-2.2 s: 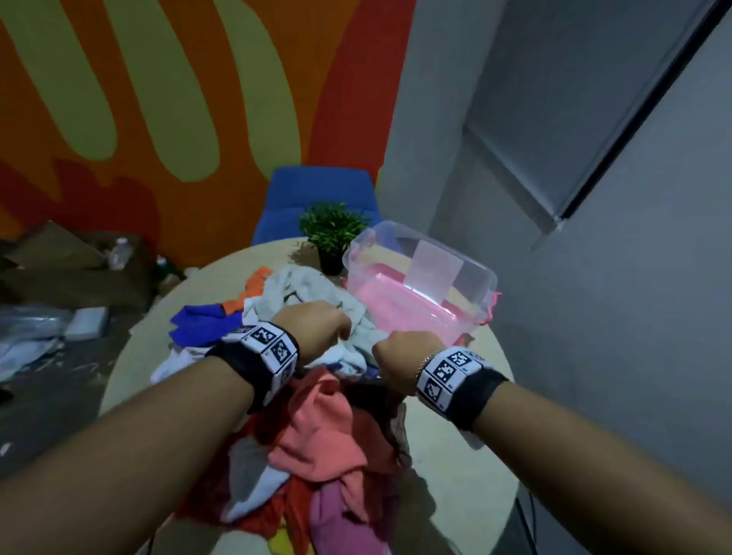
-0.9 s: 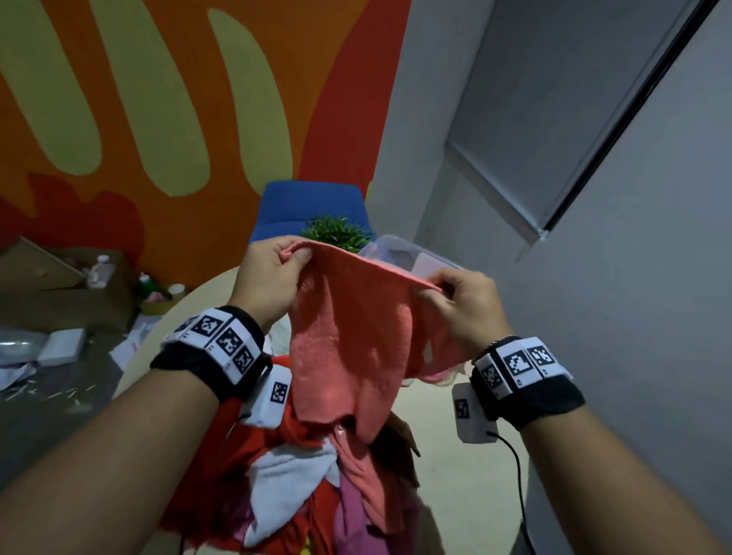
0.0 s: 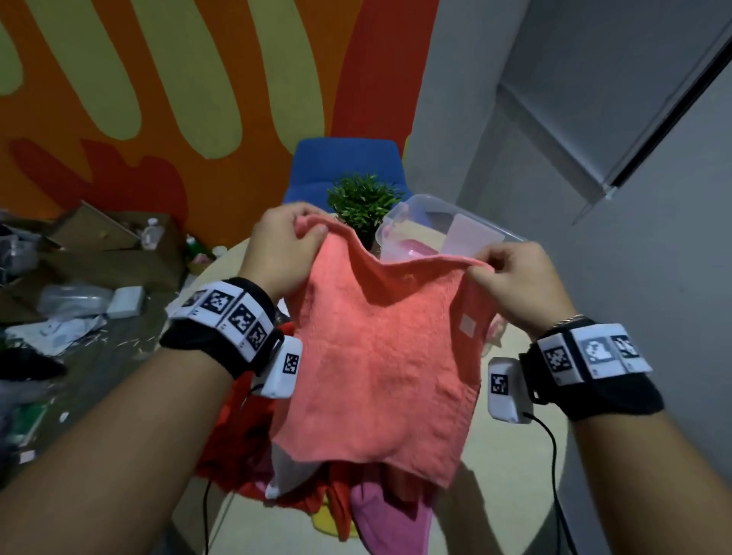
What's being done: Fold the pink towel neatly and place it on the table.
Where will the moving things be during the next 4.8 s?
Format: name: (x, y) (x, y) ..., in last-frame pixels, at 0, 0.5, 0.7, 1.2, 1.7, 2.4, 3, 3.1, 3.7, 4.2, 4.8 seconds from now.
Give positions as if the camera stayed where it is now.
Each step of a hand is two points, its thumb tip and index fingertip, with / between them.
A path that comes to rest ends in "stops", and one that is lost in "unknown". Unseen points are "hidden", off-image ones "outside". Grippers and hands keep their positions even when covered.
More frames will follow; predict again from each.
coral pink towel: (383, 355) (360, 363) (359, 390) (366, 405) (345, 404) (409, 349) (400, 321) (392, 310) (374, 226) (370, 376) (372, 351)
left hand: (322, 224)/(332, 222) (304, 273)/(308, 267) (311, 339)/(315, 333) (305, 449)/(305, 439) (309, 352)/(307, 353) (393, 315)/(384, 286) (376, 245)/(377, 244) (369, 233)/(373, 229) (340, 181)/(342, 180) (338, 397)/(340, 392) (343, 348)/(334, 354)
right hand: (473, 271)/(468, 280) (448, 306)/(435, 307) (440, 355)/(441, 365) (433, 428)/(436, 435) (393, 393)/(388, 387) (409, 294)/(402, 262) (425, 261)/(440, 253) (431, 247)/(440, 241) (452, 198)/(437, 187) (414, 403)/(412, 403) (409, 334)/(412, 319)

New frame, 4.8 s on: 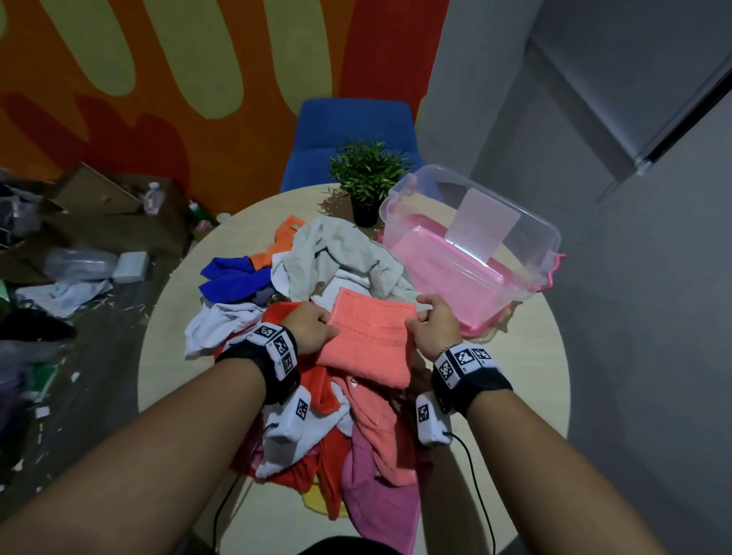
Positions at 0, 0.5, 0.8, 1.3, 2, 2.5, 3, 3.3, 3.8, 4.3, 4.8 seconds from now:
coral pink towel: (368, 336) (370, 332) (366, 331) (356, 368) (342, 370) (335, 399) (343, 383) (347, 386) (381, 349) (435, 380) (492, 380)
left hand: (339, 331)/(329, 337) (359, 355)/(362, 337) (348, 332)/(354, 328) (340, 293)/(339, 288) (327, 325)/(327, 323) (323, 375)/(310, 368) (324, 353)/(314, 349) (345, 380)/(350, 356) (355, 323)/(347, 294) (386, 348)/(383, 319) (412, 337)/(407, 325)
right hand: (409, 319)/(413, 303) (365, 383)/(374, 350) (398, 346)/(385, 340) (401, 314)/(407, 292) (378, 346)/(383, 336) (394, 376)/(400, 370) (380, 363)/(390, 347) (366, 401)/(367, 365) (416, 308)/(418, 307) (426, 364)/(433, 342) (468, 372)/(460, 354)

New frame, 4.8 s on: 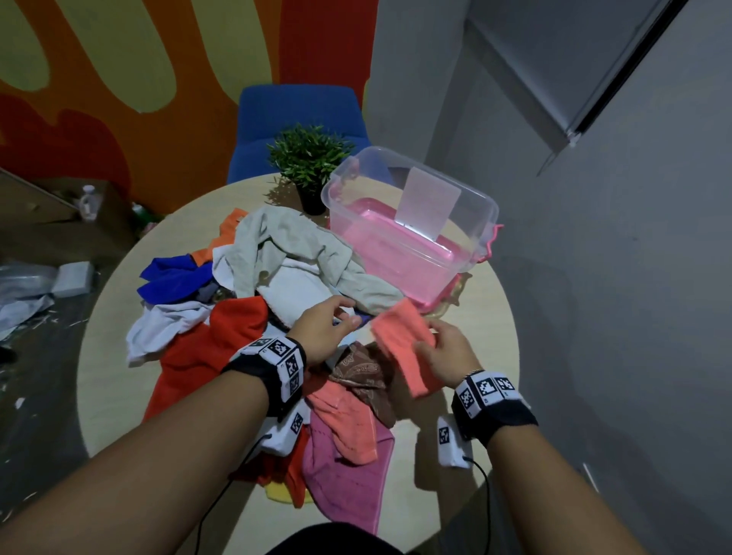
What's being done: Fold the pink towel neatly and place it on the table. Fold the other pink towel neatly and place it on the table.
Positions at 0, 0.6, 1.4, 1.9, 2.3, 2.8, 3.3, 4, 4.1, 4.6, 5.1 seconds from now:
coral pink towel: (406, 343) (420, 349) (426, 344) (409, 349) stops
coral pink towel: (343, 418) (343, 418) (343, 418) (345, 422) (351, 402) (308, 331) (297, 323) (336, 279) (331, 277) (332, 280) (299, 220)
left hand: (359, 318)/(355, 307) (334, 329)/(346, 331) (319, 342)/(327, 343) (322, 400)/(332, 382) (328, 375)/(319, 368) (301, 285)/(301, 291) (318, 233)/(313, 228) (239, 241)/(264, 234) (235, 222)/(246, 216) (237, 205)/(242, 202) (179, 120)/(202, 131)
right hand: (417, 346)/(409, 330) (440, 358)/(442, 346) (408, 371)/(422, 343) (347, 384)/(356, 383) (327, 373)/(329, 372) (326, 299)/(322, 286) (308, 240)/(303, 224) (389, 209)/(398, 208) (403, 199)/(404, 182) (421, 224)/(418, 215) (430, 218)/(414, 217)

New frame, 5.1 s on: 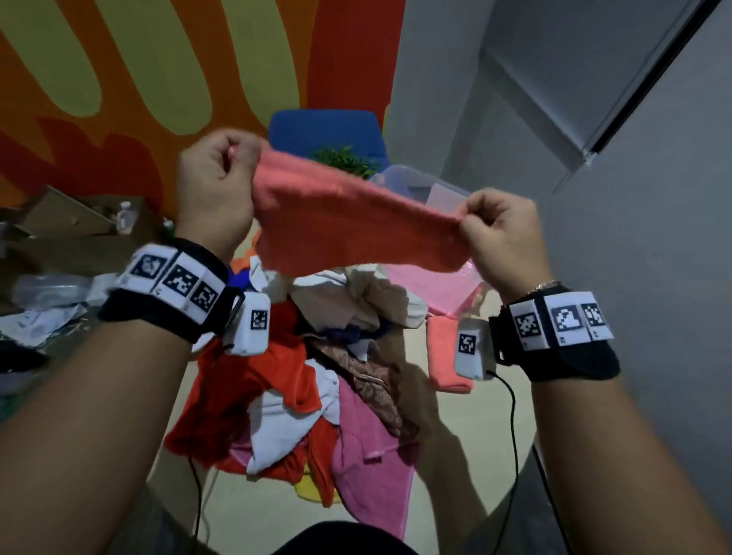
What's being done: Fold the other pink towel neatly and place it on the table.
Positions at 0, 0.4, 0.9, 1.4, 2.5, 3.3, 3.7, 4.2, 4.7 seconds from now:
coral pink towel: (349, 223) (332, 354) (343, 237) (330, 372) (331, 346) (370, 281) (363, 252) (358, 258) (360, 237)
left hand: (249, 138)/(266, 147) (292, 357)/(298, 363) (248, 169)/(263, 163) (281, 400)/(280, 405) (280, 300)/(271, 304) (342, 223)/(335, 211) (342, 193)/(333, 183) (329, 189)/(317, 179) (316, 179)/(317, 166)
right hand: (464, 223)/(450, 222) (423, 371)/(419, 381) (466, 231)/(451, 222) (418, 398)/(422, 404) (383, 326)/(379, 316) (411, 229)/(410, 201) (422, 196)/(425, 189) (414, 186)/(418, 182) (415, 185)/(423, 173)

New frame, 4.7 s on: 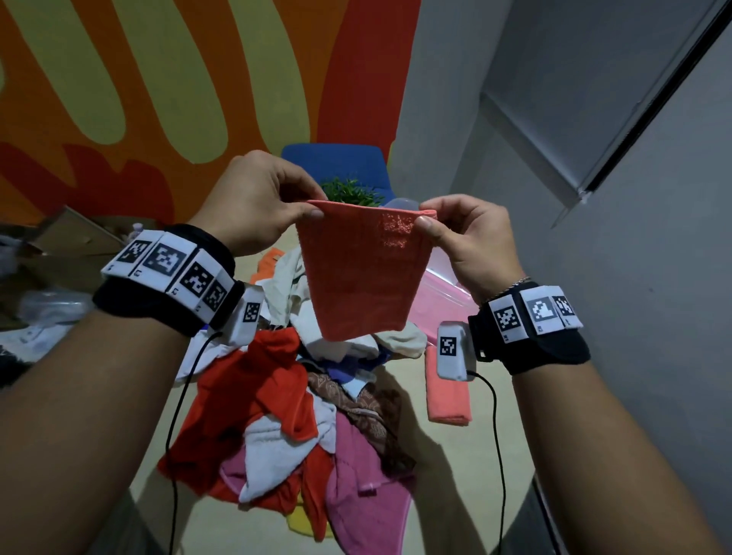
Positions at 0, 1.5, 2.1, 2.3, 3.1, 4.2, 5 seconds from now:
coral pink towel: (361, 269) (353, 375) (346, 373) (349, 366) (350, 393) stops
left hand: (323, 213)/(325, 202) (324, 378)/(327, 378) (316, 367)/(308, 364) (338, 397)/(336, 368) (324, 346)/(320, 338) (314, 382)/(309, 379) (322, 417)/(321, 394)
right hand: (414, 222)/(422, 211) (394, 355)/(388, 347) (376, 347)/(381, 335) (358, 415)/(362, 386) (378, 363)/(383, 347) (371, 419)/(381, 406) (355, 432)/(370, 421)

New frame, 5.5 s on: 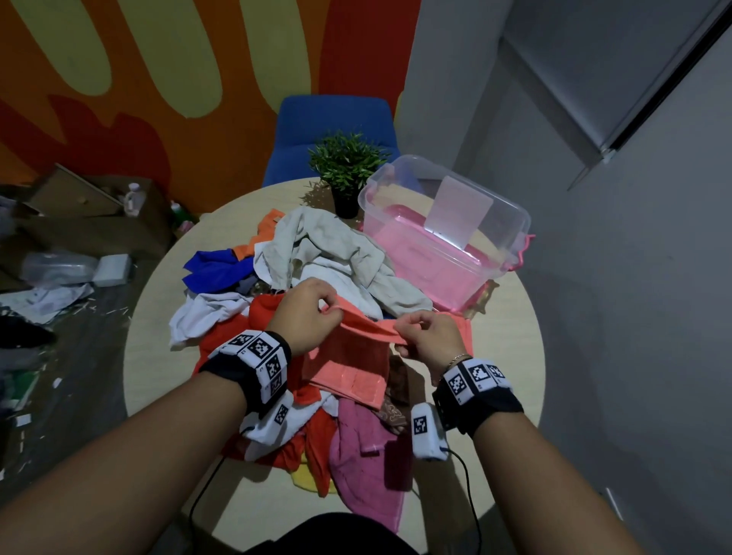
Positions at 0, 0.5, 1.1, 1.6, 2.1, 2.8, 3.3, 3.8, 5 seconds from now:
coral pink towel: (352, 355) (357, 309) (361, 271) (360, 249) (361, 248) (341, 342) (337, 340) (348, 353) (369, 319)
left hand: (337, 310)/(336, 314) (330, 235)/(333, 227) (348, 218)/(342, 212) (323, 185)/(314, 179) (320, 217)/(321, 214) (302, 304)/(301, 308) (327, 390)/(328, 368) (324, 382)/(331, 369) (363, 323)/(377, 294)
right hand: (394, 329)/(399, 329) (407, 279)/(403, 260) (429, 227)/(424, 217) (421, 202)/(426, 175) (430, 256)/(424, 244) (374, 311)/(371, 309) (357, 399)/(356, 362) (373, 379)/(377, 375) (362, 337)/(364, 311)

